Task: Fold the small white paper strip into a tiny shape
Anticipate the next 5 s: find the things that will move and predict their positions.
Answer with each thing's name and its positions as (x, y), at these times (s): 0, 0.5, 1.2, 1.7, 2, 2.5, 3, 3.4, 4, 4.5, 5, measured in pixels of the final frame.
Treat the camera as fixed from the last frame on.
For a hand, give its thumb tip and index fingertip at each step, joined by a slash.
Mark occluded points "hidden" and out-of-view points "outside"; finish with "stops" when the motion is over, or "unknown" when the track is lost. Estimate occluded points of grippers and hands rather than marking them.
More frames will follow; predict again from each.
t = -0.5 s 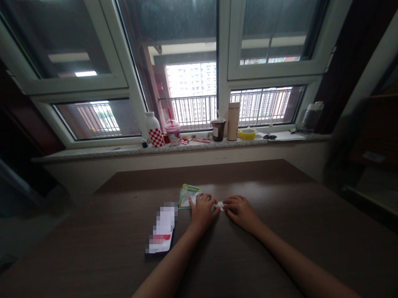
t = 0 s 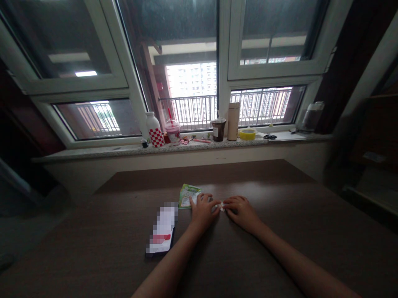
right hand: (227, 209)/(222, 208) (229, 211)/(224, 211) (229, 213)/(222, 214) (228, 210)/(222, 211) (230, 207)/(224, 206) (230, 207)/(224, 207) (229, 207)/(225, 208) (229, 208)/(225, 209) (231, 205)/(228, 204) (235, 202)/(232, 199) (234, 202)/(230, 200)

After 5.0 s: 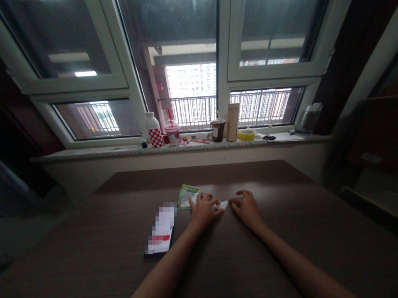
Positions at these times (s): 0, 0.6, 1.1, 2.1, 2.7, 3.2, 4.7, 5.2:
right hand: (233, 202)/(229, 201) (231, 201)/(229, 202) (230, 202)/(230, 202) (223, 210)/(230, 202) (227, 208)/(230, 202) (231, 201)/(234, 199) (231, 201)/(231, 203) (228, 204)/(231, 202)

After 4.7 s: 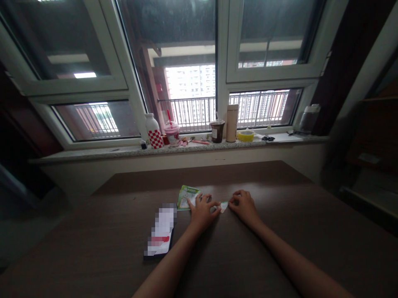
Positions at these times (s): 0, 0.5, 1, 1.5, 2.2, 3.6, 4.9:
right hand: (231, 202)/(230, 204) (228, 205)/(231, 203) (224, 211)/(230, 203) (229, 205)/(229, 206) (232, 201)/(231, 202) (226, 210)/(230, 203) (230, 205)/(228, 207)

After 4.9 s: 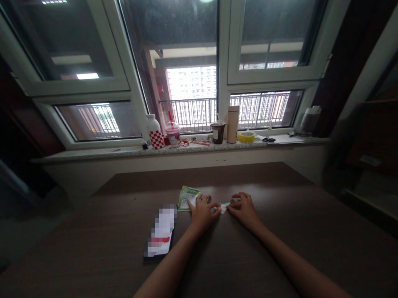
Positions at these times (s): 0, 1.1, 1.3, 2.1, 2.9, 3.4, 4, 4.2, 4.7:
left hand: (221, 211)/(220, 207) (220, 211)/(220, 207) (220, 211)/(220, 207) (220, 211)/(220, 207) (220, 210)/(220, 207) (220, 210)/(220, 206) (220, 211)/(218, 203) (220, 210)/(219, 204) (217, 207)/(217, 194)
right hand: (230, 207)/(229, 208) (230, 205)/(229, 205) (229, 206)/(230, 205) (225, 212)/(229, 204) (229, 207)/(229, 208) (233, 201)/(232, 202) (232, 203)/(232, 202) (229, 205)/(226, 198) (227, 206)/(226, 205)

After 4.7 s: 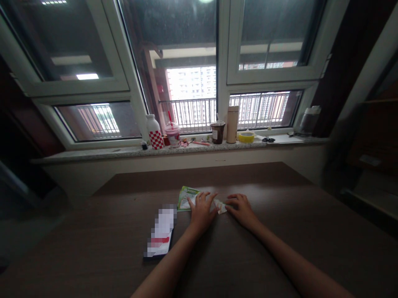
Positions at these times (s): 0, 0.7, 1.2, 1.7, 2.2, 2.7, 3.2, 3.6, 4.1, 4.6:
left hand: (216, 208)/(216, 194) (219, 209)/(221, 204) (221, 207)/(222, 204) (221, 208)/(220, 205) (221, 208)/(221, 206) (221, 209)/(220, 204) (221, 209)/(220, 200) (218, 208)/(220, 202) (215, 210)/(220, 207) (221, 210)/(220, 208)

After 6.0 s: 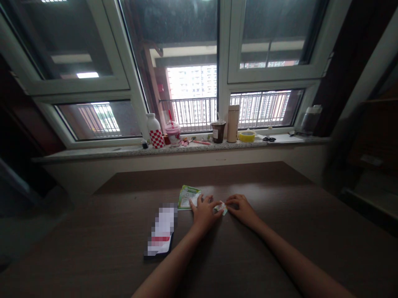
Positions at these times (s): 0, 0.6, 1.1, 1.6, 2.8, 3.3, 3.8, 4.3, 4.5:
left hand: (223, 211)/(222, 204) (223, 211)/(221, 201) (224, 210)/(220, 200) (224, 210)/(220, 201) (222, 212)/(219, 205) (220, 212)/(217, 213) (222, 213)/(221, 202) (220, 210)/(219, 209) (219, 210)/(218, 211)
right hand: (227, 207)/(224, 205) (227, 208)/(220, 202) (228, 208)/(226, 206) (229, 207)/(232, 208) (228, 210)/(221, 207) stops

